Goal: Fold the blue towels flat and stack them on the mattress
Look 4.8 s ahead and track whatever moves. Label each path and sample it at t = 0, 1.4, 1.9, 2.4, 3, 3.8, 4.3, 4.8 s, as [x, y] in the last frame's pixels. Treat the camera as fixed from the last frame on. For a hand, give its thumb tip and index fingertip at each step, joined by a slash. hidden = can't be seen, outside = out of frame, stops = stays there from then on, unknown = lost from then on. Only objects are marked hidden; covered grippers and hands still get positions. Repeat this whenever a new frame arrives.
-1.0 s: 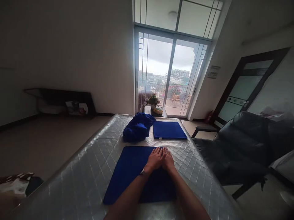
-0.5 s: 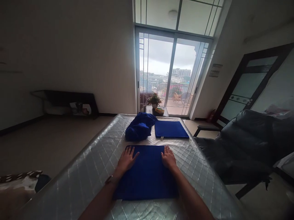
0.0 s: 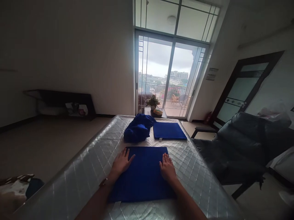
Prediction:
left hand: [134, 156]/[127, 149] [140, 168]/[135, 159] [155, 179]/[153, 165] [128, 184]/[124, 171] [164, 197]/[164, 177] [116, 205]/[118, 198] [156, 178]/[156, 168] [128, 183]/[125, 170]
right hand: [160, 161]/[163, 154] [162, 173]/[164, 164] [163, 173]/[165, 164] [163, 177]/[165, 167] [164, 186]/[165, 175] [164, 184]/[165, 173] [162, 172]/[164, 163] [161, 173]/[164, 164]

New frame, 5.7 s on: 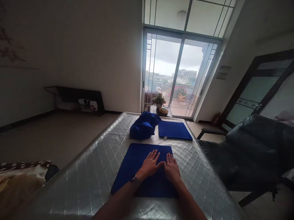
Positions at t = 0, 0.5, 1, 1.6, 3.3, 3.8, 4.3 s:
blue towel with white tag: [146, 167] [146, 167] [146, 167] [146, 167] [146, 167] [146, 167] [157, 183]
left hand: [163, 163]/[161, 153] [138, 159]/[133, 150] [154, 153]/[150, 146] [136, 150]/[132, 145] [124, 196]/[126, 187] unknown
right hand: [164, 162]/[167, 155] [164, 157]/[166, 151] [164, 153]/[167, 147] [164, 152]/[166, 147] [180, 187]/[174, 186] [185, 187]/[177, 184] [204, 184]/[194, 180]

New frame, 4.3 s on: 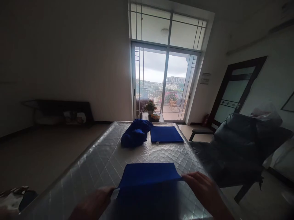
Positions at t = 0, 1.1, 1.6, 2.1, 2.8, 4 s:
blue towel with white tag: [149, 186] [177, 199] [175, 176] [174, 163] [166, 134] [165, 133]
left hand: [107, 197]/[119, 187] [115, 189]/[131, 182] unknown
right hand: [190, 179]/[182, 177] [244, 188]/[232, 177] unknown

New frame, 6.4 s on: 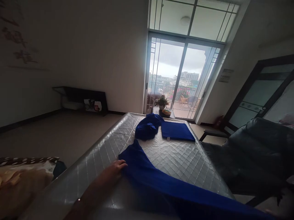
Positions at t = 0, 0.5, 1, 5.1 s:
blue towel with white tag: [168, 185] [171, 181] [158, 183] [152, 171]
left hand: [120, 171]/[128, 168] [93, 145]/[94, 143] [116, 144]/[118, 144] unknown

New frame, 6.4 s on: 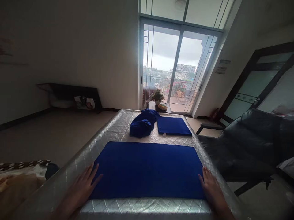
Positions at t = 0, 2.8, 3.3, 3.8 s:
right hand: [200, 177]/[204, 169] [173, 148]/[175, 143] [165, 151]/[167, 145] [188, 151]/[191, 146]

